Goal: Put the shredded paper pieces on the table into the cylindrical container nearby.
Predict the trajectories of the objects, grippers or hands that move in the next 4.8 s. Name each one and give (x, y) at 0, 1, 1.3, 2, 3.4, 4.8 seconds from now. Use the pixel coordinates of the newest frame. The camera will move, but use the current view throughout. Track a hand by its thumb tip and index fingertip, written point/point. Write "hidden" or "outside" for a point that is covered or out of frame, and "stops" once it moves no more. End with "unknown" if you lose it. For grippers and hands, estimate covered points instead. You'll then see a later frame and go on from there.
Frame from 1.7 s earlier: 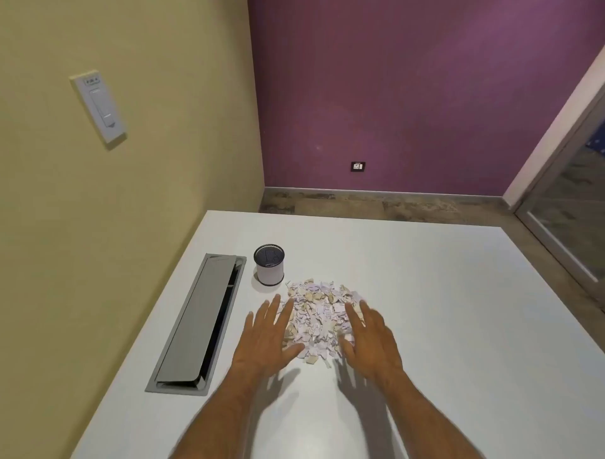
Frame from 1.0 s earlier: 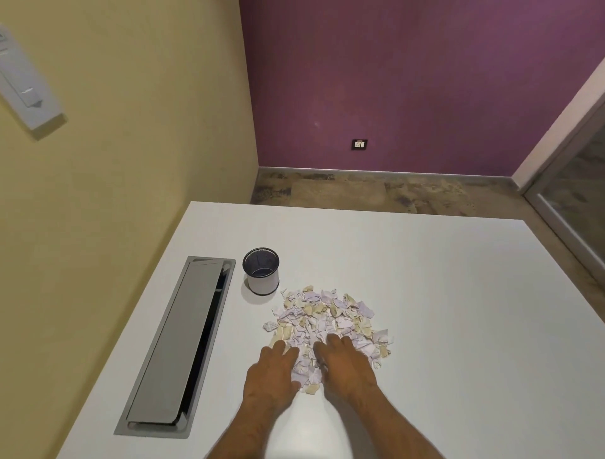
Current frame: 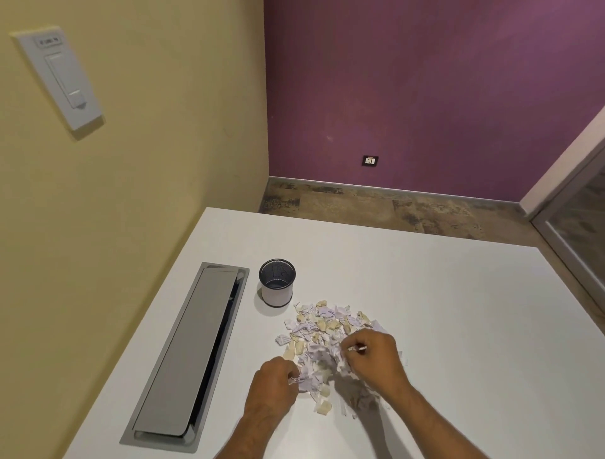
bunch of paper scraps: (356, 348) (288, 268) hidden hidden hidden hidden
bunch of paper scraps: (298, 380) (273, 295) (285, 266) hidden hidden hidden
bunch of paper scraps: hidden hidden hidden (301, 314) (288, 266) hidden
bunch of paper scraps: hidden (284, 355) (284, 355) (289, 343) (273, 268) hidden
left hand: (291, 380)/(298, 375) (270, 299)/(271, 292) (273, 270)/(279, 266) (295, 369)/(294, 335) (278, 273)/(277, 265) (298, 337)/(303, 335)
right hand: (345, 349)/(339, 346) (292, 270)/(282, 263) (319, 284)/(311, 279) (305, 318)/(301, 314) (292, 271)/(286, 259) (321, 322)/(312, 318)

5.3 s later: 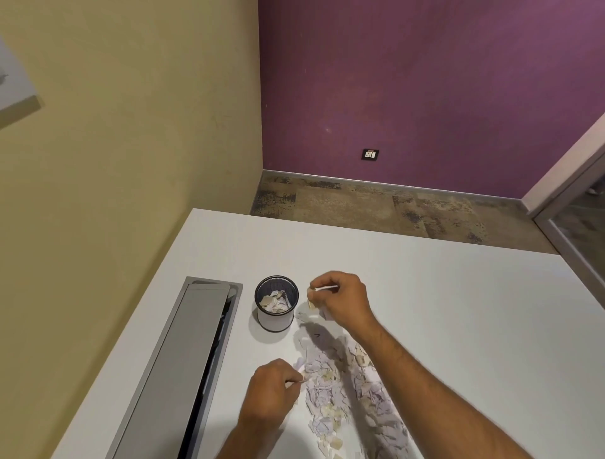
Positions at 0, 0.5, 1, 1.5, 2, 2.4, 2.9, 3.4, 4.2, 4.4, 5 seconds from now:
bunch of paper scraps: (315, 294) (278, 285) hidden hidden hidden hidden hidden hidden hidden hidden hidden
bunch of paper scraps: (299, 377) (283, 298) (285, 299) hidden hidden hidden hidden hidden hidden hidden hidden
bunch of paper scraps: hidden hidden hidden hidden (317, 355) (318, 354) (292, 285) (283, 298) hidden hidden hidden
bunch of paper scraps: hidden hidden hidden hidden hidden (301, 364) (289, 366) (277, 289) hidden hidden hidden
bunch of paper scraps: hidden hidden hidden hidden hidden hidden hidden hidden hidden (336, 355) (338, 314)
bunch of paper scraps: hidden hidden hidden hidden hidden hidden hidden hidden hidden (328, 361) (313, 358)
left hand: (298, 380)/(304, 377) (277, 304)/(281, 297) (286, 293)/(288, 291) (300, 392)/(306, 340) (305, 394)/(308, 347) (296, 387)/(294, 369) (296, 361)/(298, 354) (275, 288)/(276, 281) (342, 375)/(329, 338) (331, 366)/(325, 348) (311, 357)/(317, 350)
right hand: (311, 295)/(312, 290) (286, 283)/(281, 279) (320, 323)/(314, 315) (315, 362)/(310, 343) (326, 367)/(311, 353) (326, 360)/(312, 349) (294, 293)/(290, 282) (305, 299)/(295, 280) (344, 356)/(335, 344) (343, 355)/(334, 351) (338, 318)/(334, 312)

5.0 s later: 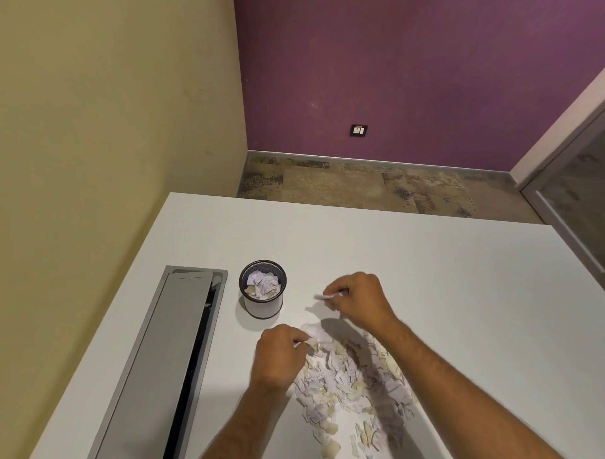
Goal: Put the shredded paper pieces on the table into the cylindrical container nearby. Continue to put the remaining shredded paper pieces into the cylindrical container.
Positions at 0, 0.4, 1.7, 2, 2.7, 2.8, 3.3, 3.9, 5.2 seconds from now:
bunch of paper scraps: (328, 297) (272, 267) hidden hidden hidden hidden hidden hidden hidden
bunch of paper scraps: (304, 344) (292, 324) hidden hidden hidden hidden hidden hidden hidden
bunch of paper scraps: hidden hidden hidden (324, 414) (321, 335) (301, 299) (264, 275) hidden hidden
bunch of paper scraps: hidden hidden (307, 388) (313, 399) (295, 393) (286, 385) (253, 302) (271, 282) hidden
left hand: (302, 343)/(308, 335) (285, 325)/(289, 311) (311, 400)/(313, 370) (311, 401)/(316, 386) (283, 401)/(294, 388) (278, 393)/(287, 382) (247, 309)/(252, 302) (274, 300)/(273, 294) (288, 417)/(299, 417)
right hand: (329, 301)/(324, 295) (273, 274)/(269, 266) (326, 454)/(308, 421) (327, 430)/(320, 424) (315, 339)/(316, 332) (299, 307)/(300, 300) (280, 275)/(266, 270) (321, 360)/(313, 346) (328, 386)/(323, 378)

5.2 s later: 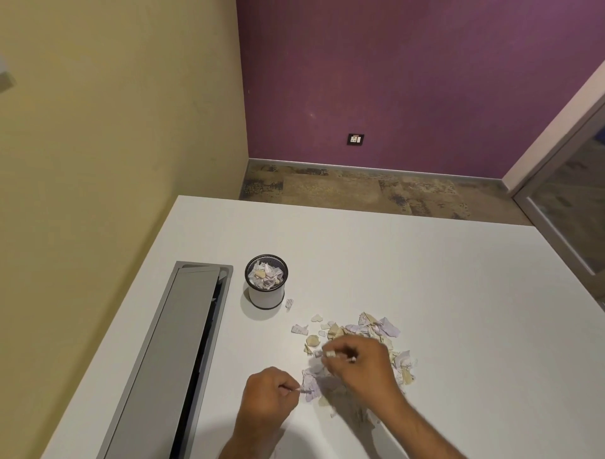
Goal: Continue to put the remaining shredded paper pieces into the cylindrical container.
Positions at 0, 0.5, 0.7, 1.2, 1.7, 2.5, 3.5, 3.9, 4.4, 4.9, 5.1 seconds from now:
bunch of paper scraps: (334, 355) (280, 261) (273, 267) hidden hidden hidden hidden hidden hidden hidden hidden
bunch of paper scraps: (302, 390) (273, 330) (262, 290) (276, 273) hidden hidden hidden hidden hidden hidden hidden
bunch of paper scraps: hidden hidden hidden hidden hidden (307, 379) (338, 330) (308, 282) (275, 263) hidden hidden
bunch of paper scraps: hidden hidden hidden hidden hidden hidden (322, 376) (308, 364) (269, 277) (275, 272) hidden
left hand: (290, 394)/(300, 393) (275, 331)/(277, 326) (261, 294)/(263, 288) (266, 277)/(269, 275) (267, 276)/(268, 273) (282, 394)/(289, 350) (323, 381)/(323, 371) (307, 364)/(314, 349) (264, 276)/(269, 262) (262, 271)/(272, 252) (288, 297)/(299, 274)
right hand: (326, 363)/(322, 354) (283, 267)/(274, 260) (287, 271)/(272, 259) (319, 337)/(313, 327) (314, 422)/(315, 404) (320, 398)/(314, 398) (333, 333)/(334, 324) (303, 283)/(303, 279) (277, 268)/(268, 260) (318, 299)/(308, 289) (337, 338)/(329, 324)

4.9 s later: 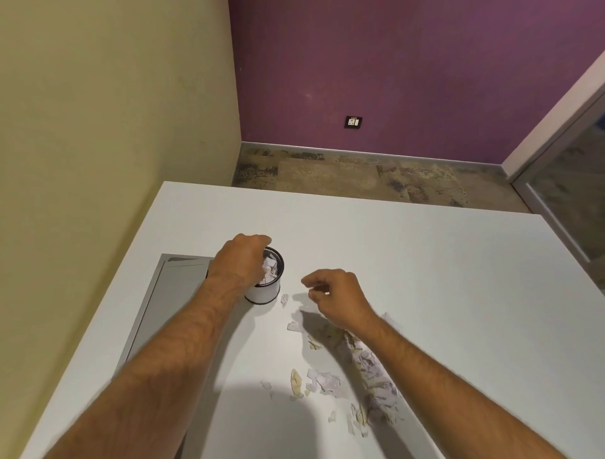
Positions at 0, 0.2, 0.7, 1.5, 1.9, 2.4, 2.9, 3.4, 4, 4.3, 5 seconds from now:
bunch of paper scraps: hidden hidden hidden (367, 400) (301, 273) (260, 263) hidden hidden hidden hidden hidden
bunch of paper scraps: hidden hidden (333, 387) (322, 392) (302, 389) (267, 331) (266, 262) hidden hidden hidden hidden
bunch of paper scraps: hidden hidden hidden hidden hidden hidden hidden hidden (311, 334) (310, 307) hidden
bunch of paper scraps: hidden hidden hidden hidden hidden hidden hidden hidden hidden (293, 345) (238, 375)
left hand: (254, 265)/(265, 244) (283, 294)/(295, 269) (341, 413)/(330, 364) (312, 396)/(318, 390) (292, 398)/(303, 391) (266, 334)/(267, 325) (257, 265)/(260, 252) (302, 328)/(312, 298) (292, 333)/(295, 343) (280, 350)/(280, 356) (244, 379)/(249, 374)
right hand: (315, 296)/(304, 285) (336, 337)/(327, 322) (354, 437)/(349, 399) (360, 404)/(350, 401) (295, 285)/(296, 271) (272, 270)/(260, 254) (333, 323)/(324, 310) (322, 344)/(309, 326) (317, 337)/(316, 338) (315, 307)/(310, 307) (260, 268)/(259, 272)

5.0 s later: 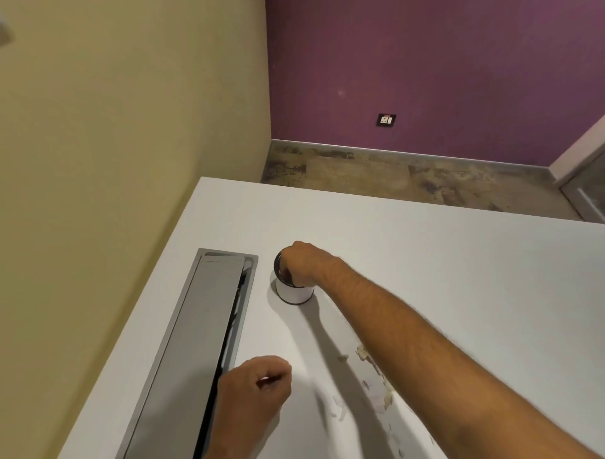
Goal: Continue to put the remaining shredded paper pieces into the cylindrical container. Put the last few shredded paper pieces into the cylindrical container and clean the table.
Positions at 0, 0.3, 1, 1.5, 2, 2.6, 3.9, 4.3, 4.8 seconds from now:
bunch of paper scraps: (275, 378) (263, 382) (268, 363) (294, 266) (311, 269) hidden hidden hidden hidden
bunch of paper scraps: hidden hidden hidden hidden hidden (426, 406) (347, 303) (300, 265) hidden
bunch of paper scraps: hidden hidden hidden hidden hidden hidden (342, 400) (301, 302) (305, 269)
left hand: (280, 382)/(287, 378) (276, 381)/(279, 371) (277, 363)/(286, 360) (289, 268)/(298, 263) (310, 271)/(314, 264) outside/(376, 392) (347, 406)/(354, 398) (311, 312)/(313, 304) (300, 272)/(302, 266)
right hand: (297, 269)/(295, 272) (294, 274)/(298, 276) (298, 269)/(293, 268) (329, 266)/(315, 268) (393, 363)/(385, 357) (418, 447)/(418, 403) (340, 309)/(343, 303) (308, 267)/(303, 262) (367, 293)/(356, 287)

